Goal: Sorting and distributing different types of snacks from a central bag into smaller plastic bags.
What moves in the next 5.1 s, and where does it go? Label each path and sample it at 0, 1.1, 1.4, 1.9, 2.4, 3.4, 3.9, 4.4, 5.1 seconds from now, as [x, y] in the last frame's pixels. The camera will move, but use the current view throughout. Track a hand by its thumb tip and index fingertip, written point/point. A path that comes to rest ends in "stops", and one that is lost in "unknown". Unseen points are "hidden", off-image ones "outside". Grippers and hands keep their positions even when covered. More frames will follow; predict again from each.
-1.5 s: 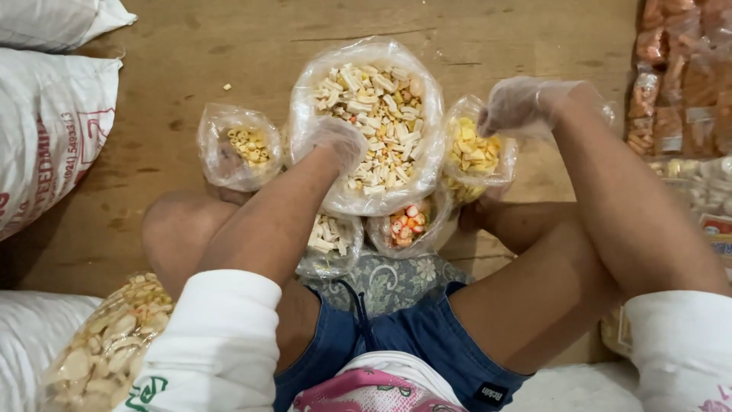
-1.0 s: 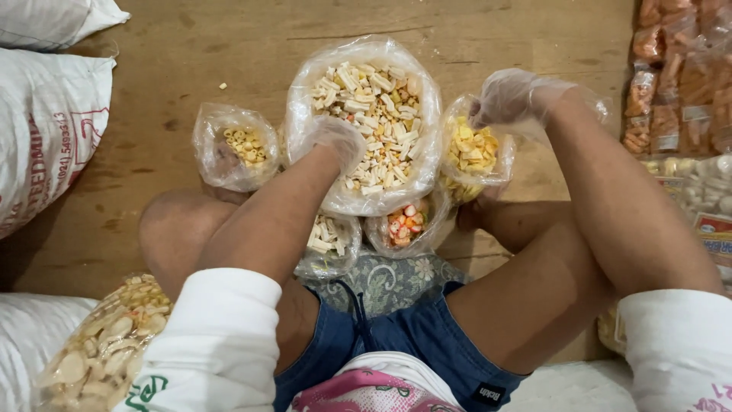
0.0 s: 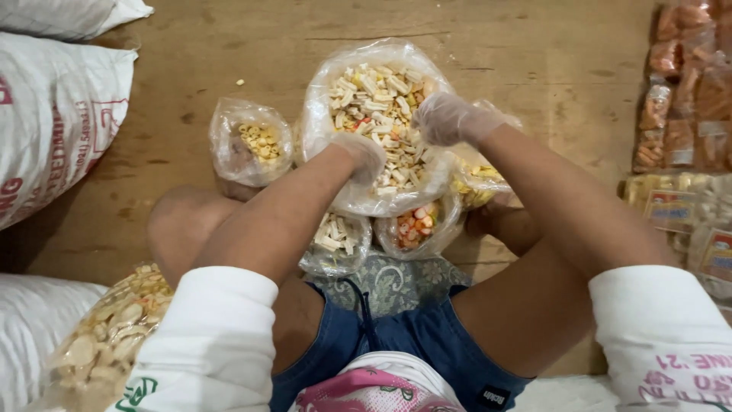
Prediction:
left hand: [362, 183]/[364, 168] [362, 133]/[355, 141] [371, 144]/[365, 151] [365, 131]/[362, 134] [372, 130]/[366, 124] [338, 123]/[334, 116] [352, 121]/[351, 127] [362, 95]/[359, 111] [333, 106]/[330, 129]
right hand: [435, 123]/[423, 128] [450, 99]/[467, 106] [494, 140]/[483, 133] [463, 104]/[445, 114] [425, 115]/[437, 123] [435, 110]/[449, 122] [484, 131]/[478, 129] [455, 115]/[478, 130] [430, 142]/[439, 147]

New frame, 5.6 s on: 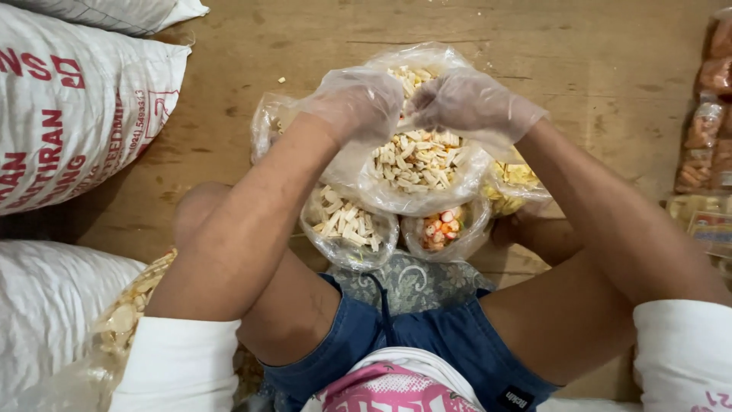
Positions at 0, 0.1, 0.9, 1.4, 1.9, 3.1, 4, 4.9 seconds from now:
left hand: [367, 115]/[368, 128] [377, 112]/[379, 126] [368, 176]/[364, 148] [369, 135]/[363, 134] [400, 135]/[391, 138] [395, 142]/[387, 133] [370, 157]/[359, 153] [345, 130]/[348, 130]
right hand: [417, 124]/[410, 117] [412, 120]/[410, 118] [442, 176]/[444, 178] [437, 154]/[449, 159] [413, 114]/[414, 131] [404, 126]/[400, 114] [443, 156]/[448, 158] [435, 155]/[443, 157]

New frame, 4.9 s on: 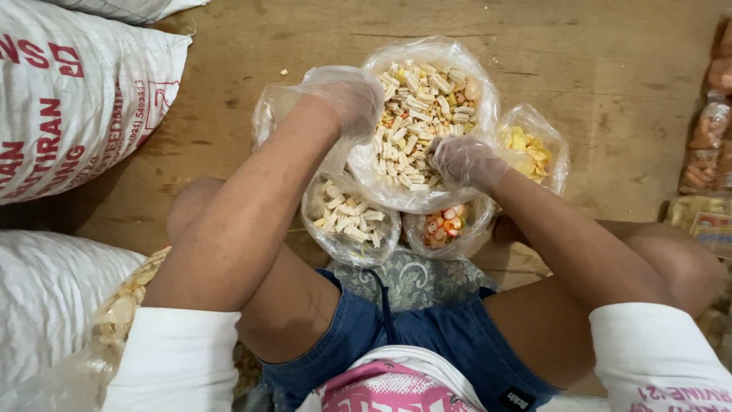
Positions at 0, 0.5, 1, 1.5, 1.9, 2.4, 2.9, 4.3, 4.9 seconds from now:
left hand: [350, 127]/[353, 127] [351, 117]/[349, 129] [385, 128]/[374, 132] [354, 104]/[359, 114] [351, 85]/[348, 92] [313, 76]/[313, 87] [269, 102]/[274, 103] [374, 89]/[374, 107] [352, 110]/[347, 114]
right hand: [439, 154]/[447, 155] [444, 152]/[457, 163] [403, 132]/[405, 135] [397, 114]/[390, 114] [388, 102]/[377, 89] [406, 101]/[381, 83] [405, 87]/[401, 81] [442, 50]/[425, 57] [402, 123]/[405, 116]

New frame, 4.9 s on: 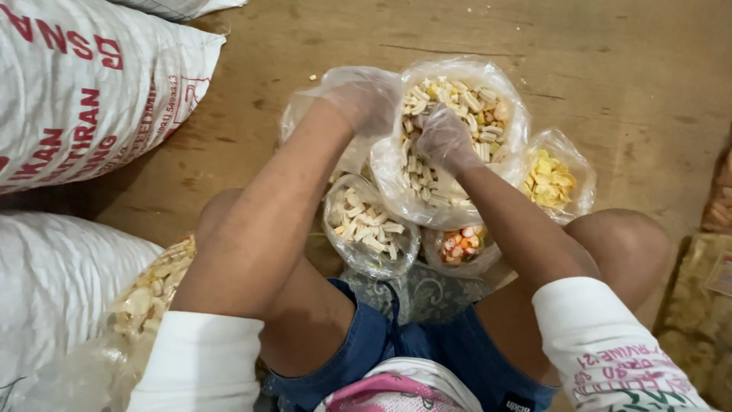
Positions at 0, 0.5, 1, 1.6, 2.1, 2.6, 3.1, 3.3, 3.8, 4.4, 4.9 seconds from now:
left hand: [377, 117]/[371, 120] [366, 108]/[365, 118] [369, 113]/[367, 124] [444, 107]/[402, 103] [413, 111]/[383, 122] [320, 102]/[316, 102] [313, 81]/[311, 85] [310, 89]/[312, 95] [312, 103]/[310, 109] [333, 108]/[331, 115] [379, 113]/[377, 116]
right hand: [422, 132]/[425, 125] [420, 131]/[429, 137] [428, 150]/[428, 158] [433, 108]/[430, 106] [420, 107]/[423, 109] [422, 144]/[402, 146] [417, 145]/[425, 144] [418, 147]/[416, 143] [423, 152]/[412, 150] [429, 171]/[424, 154] [481, 125]/[494, 124]

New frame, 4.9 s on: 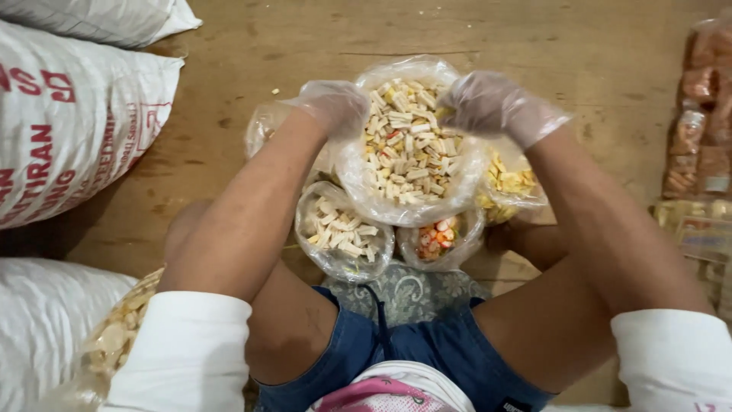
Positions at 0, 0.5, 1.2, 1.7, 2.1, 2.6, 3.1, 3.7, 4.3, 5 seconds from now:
left hand: [345, 116]/[344, 119] [378, 163]/[376, 169] [375, 179]/[377, 174] [396, 158]/[400, 147] [365, 150]/[343, 132] [296, 149]/[280, 138] [319, 130]/[317, 127] [400, 201]/[398, 180] [410, 207]/[402, 189] [383, 189]/[371, 172]
right hand: [444, 119]/[456, 117] [566, 123]/[561, 107] [566, 115]/[543, 109] [518, 134]/[527, 124] [446, 175]/[456, 176] [439, 184]/[439, 185] [430, 180]/[438, 189] [466, 187]/[468, 193] [478, 170]/[485, 178] [424, 169]/[420, 173]

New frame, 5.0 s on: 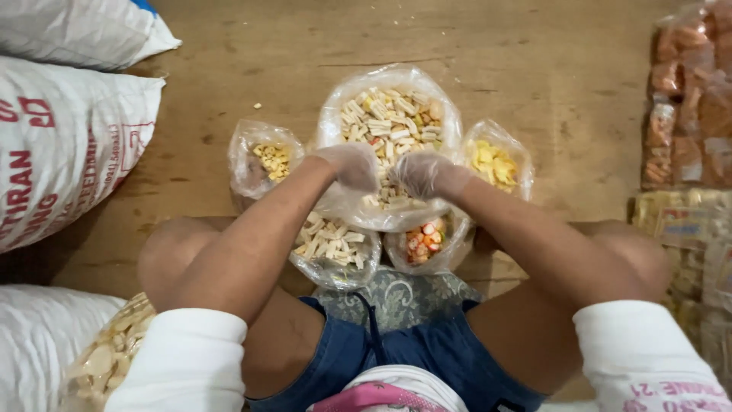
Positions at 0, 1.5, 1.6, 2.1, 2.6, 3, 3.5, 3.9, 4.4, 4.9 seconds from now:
yellow snack chip: hidden hidden hidden hidden hidden [379, 134] [412, 129] [463, 145] hidden hidden
left hand: [372, 198]/[360, 182] [337, 207]/[332, 195] [332, 205]/[331, 195] [321, 172]/[319, 177] [342, 152]/[339, 157] [376, 131]/[362, 134] [405, 139]/[390, 140] [417, 139]/[406, 141] [370, 139]/[365, 138] [340, 135]/[337, 143]
right hand: [412, 176]/[408, 181] [395, 158]/[388, 154] [400, 155]/[399, 156] [388, 150]/[399, 153] [376, 154]/[381, 151] [382, 140]/[383, 136] [419, 135]/[419, 137] [479, 149]/[488, 150] [480, 147]/[482, 149] [384, 158]/[388, 158]

